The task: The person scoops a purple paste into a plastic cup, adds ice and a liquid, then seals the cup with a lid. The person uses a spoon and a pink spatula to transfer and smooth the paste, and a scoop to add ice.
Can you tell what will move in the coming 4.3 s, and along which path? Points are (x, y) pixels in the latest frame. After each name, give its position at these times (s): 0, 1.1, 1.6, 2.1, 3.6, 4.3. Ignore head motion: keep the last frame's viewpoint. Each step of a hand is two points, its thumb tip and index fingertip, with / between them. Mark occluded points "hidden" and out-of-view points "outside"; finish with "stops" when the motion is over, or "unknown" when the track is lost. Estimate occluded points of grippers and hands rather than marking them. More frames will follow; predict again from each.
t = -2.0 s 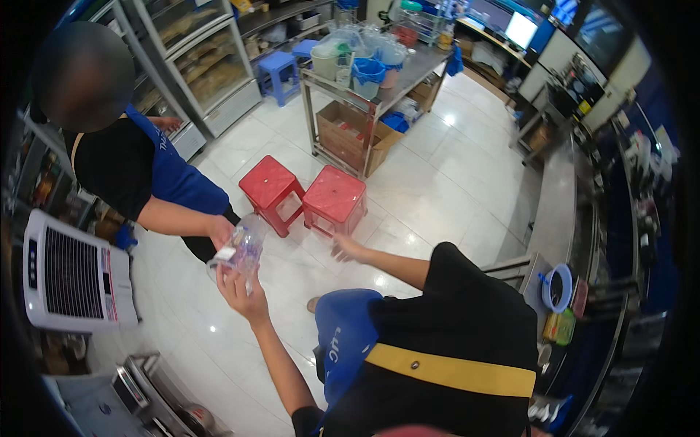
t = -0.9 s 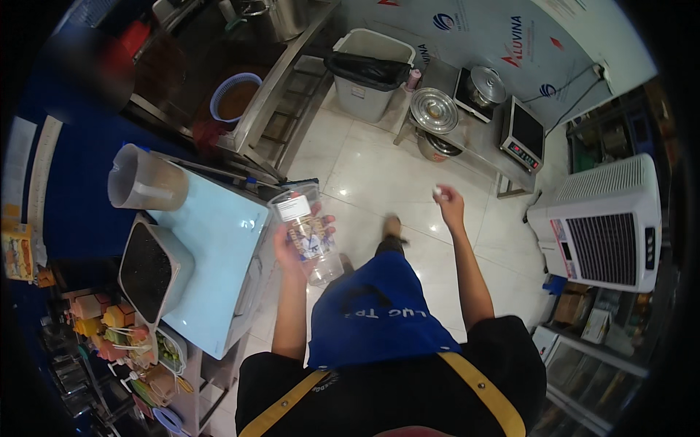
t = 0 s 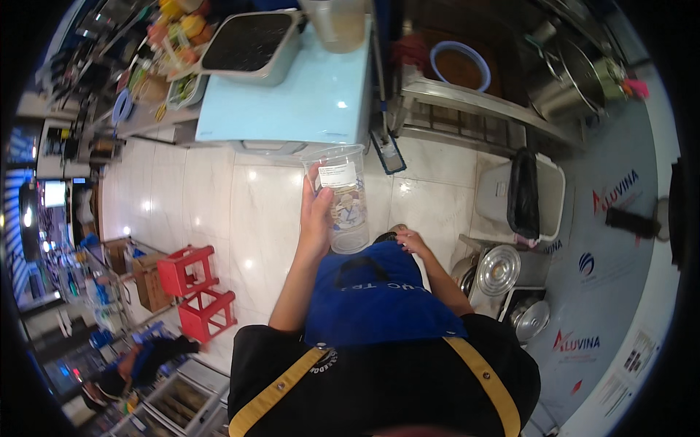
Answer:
clear printed plastic cup: (341, 199) (151, 237) (163, 289) (192, 349) outside outside
left hand: (322, 186)/(323, 163) (144, 238)/(147, 241) (153, 283)/(161, 305) (183, 350)/(196, 362) outside outside
right hand: (396, 236)/(396, 236) (196, 199)/(200, 200) (159, 278)/(162, 279) (185, 346)/(187, 345) outside outside

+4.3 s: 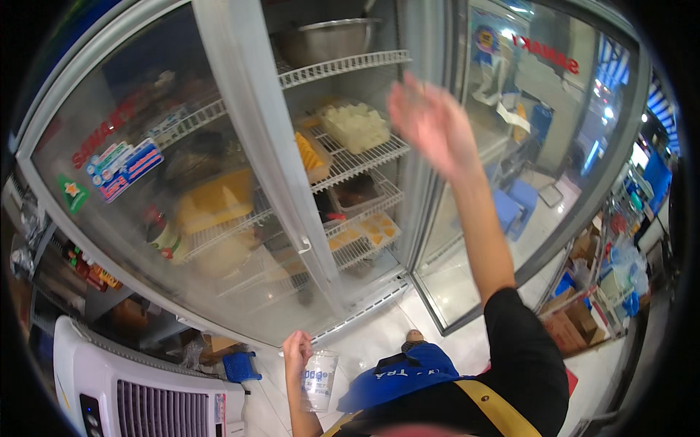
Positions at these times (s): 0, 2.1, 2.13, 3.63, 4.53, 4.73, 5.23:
clear printed plastic cup: (317, 380) (502, 436) outside hidden hidden hidden hidden
left hand: (296, 331)/(308, 339) (547, 406)/(545, 401) (555, 412)/(553, 409) unknown

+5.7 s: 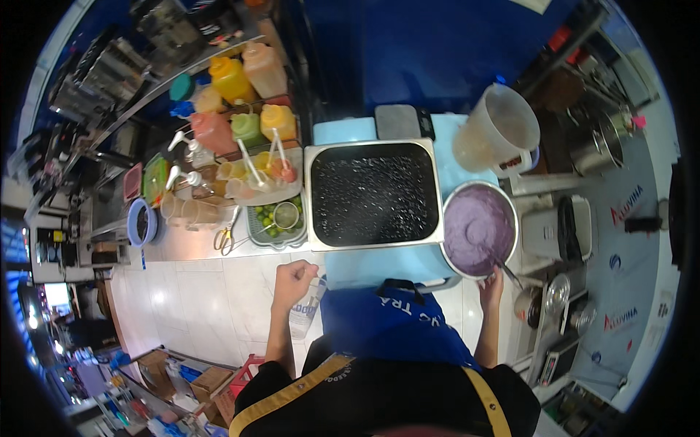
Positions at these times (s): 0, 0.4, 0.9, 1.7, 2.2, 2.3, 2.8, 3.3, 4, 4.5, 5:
clear printed plastic cup: (306, 304) (331, 282) (327, 268) (323, 249) (311, 278) (320, 282) (314, 320) (421, 292) (426, 105) (436, 99) (474, 142)
left hand: (313, 265)/(312, 275) (260, 277)/(303, 275) (240, 284)/(242, 251) (286, 242)/(284, 215) (281, 284)/(273, 249) (286, 292)/(279, 260) (300, 350)/(277, 306) (314, 141)/(320, 133) (376, 117)/(367, 123) (380, 94)/(393, 107) (342, 89)/(364, 107)
right hand: (494, 269)/(490, 267) (380, 299)/(378, 239) (336, 296)/(327, 246) (331, 281)/(340, 227) (326, 305)/(322, 251) (331, 308)/(333, 254) (323, 340)/(318, 294) (402, 301)/(431, 263) (414, 102)/(414, 111) (434, 99)/(430, 108) (504, 164)/(466, 130)

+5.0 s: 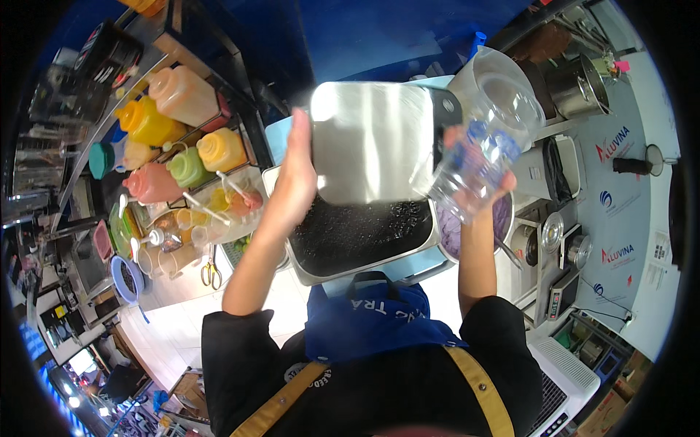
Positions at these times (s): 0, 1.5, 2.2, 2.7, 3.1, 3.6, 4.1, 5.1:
clear printed plastic cup: (481, 158) (454, 288) (420, 294) (379, 239) (374, 237) stops
long metal spoon: (505, 249) (505, 249) (505, 249) (505, 249) (505, 249) (501, 236) (511, 244) (488, 267)
steel pan of black jelly: (355, 233) (370, 145) (377, 146) stops
small digital kitchen scale: (381, 142) (397, 260) (372, 264) (360, 242) (377, 250) stops
left hand: (292, 109)/(326, 111) (312, 175)/(334, 170) (330, 231)/(348, 225) (332, 206)/(328, 198) (388, 270)/(389, 252) (379, 269)/(384, 247) (446, 244)/(445, 233) (423, 242)/(444, 231)
right hand: (514, 177)/(463, 127) (455, 311)/(440, 269) (414, 297)/(411, 266) (361, 239)/(388, 210) (449, 269)/(451, 266) (510, 229)/(505, 224) (509, 253)/(509, 244) (483, 279)/(481, 277)

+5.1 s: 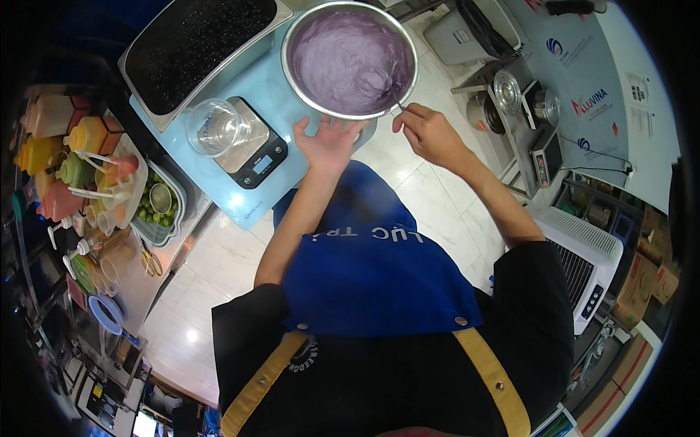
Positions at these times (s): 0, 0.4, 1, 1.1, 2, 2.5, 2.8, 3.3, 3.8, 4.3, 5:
clear printed plastic cup: (219, 129) (219, 129) (219, 129) (219, 129) (338, 46) (347, 33) (349, 30) (341, 33) (344, 34) (344, 35) (346, 40)
long metal spoon: (394, 103) (372, 111) (387, 102) (384, 97) (499, 48) (515, 47) (512, 45) (494, 35) (488, 29) (467, 32) (457, 31)
left hand: (303, 115)/(333, 97) (311, 116)/(349, 105) (267, 171)/(235, 167) (250, 154)/(195, 160) (379, 86)/(294, 9) (391, 80)/outside (391, 81)/outside (386, 87)/outside (388, 88)/outside (386, 93)/outside (392, 96)/(289, 4)
right hand: (405, 127)/(400, 126) (392, 124)/(381, 128) (426, 92)/(407, 87) (433, 89)/(414, 82) (572, 137)/(565, 106) (579, 165)/(583, 146) (577, 165)/(580, 147) (573, 159)/(576, 143) (570, 144)/(569, 125) (549, 119)/(553, 107) (535, 113)/(544, 105)

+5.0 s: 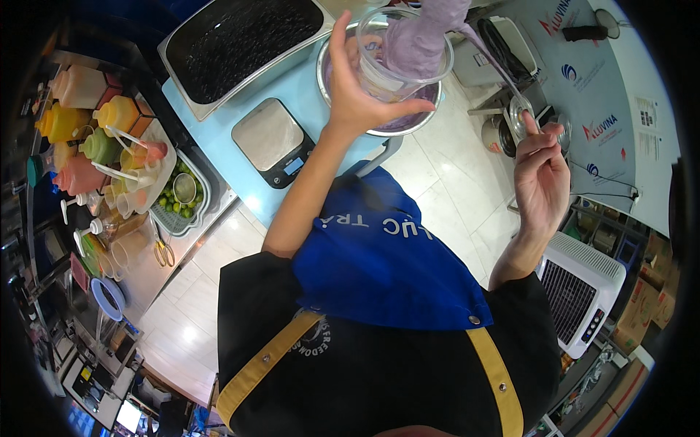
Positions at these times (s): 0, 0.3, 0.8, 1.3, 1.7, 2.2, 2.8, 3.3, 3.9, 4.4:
clear printed plastic cup: (398, 58) (370, 68) (256, 139) (256, 137) (256, 136) (277, 130) (267, 163) (265, 190) (277, 192) (287, 180)
long metal spoon: (492, 61) (532, 57) (413, 99) (402, 105) (430, 112) (446, 95) (353, 177) (296, 207) (280, 209) (291, 198)
left hand: (430, 113)/(350, 17) (406, 114)/(317, 37) (287, 141)/(225, 125) (292, 152)/(220, 124) (290, 141)/(237, 122) (299, 150)/(264, 115) (302, 185)/(252, 144) (298, 207)/(243, 164) (292, 203)/(240, 159) (293, 195)/(250, 143)
right hand: (551, 136)/(559, 129) (562, 135)/(574, 132) (458, 108)/(450, 99) (420, 120)/(412, 110) (443, 132)/(437, 123) (493, 127)/(478, 116) (410, 222)/(395, 210) (354, 249)/(341, 222) (337, 252)/(333, 227) (335, 239)/(327, 213)

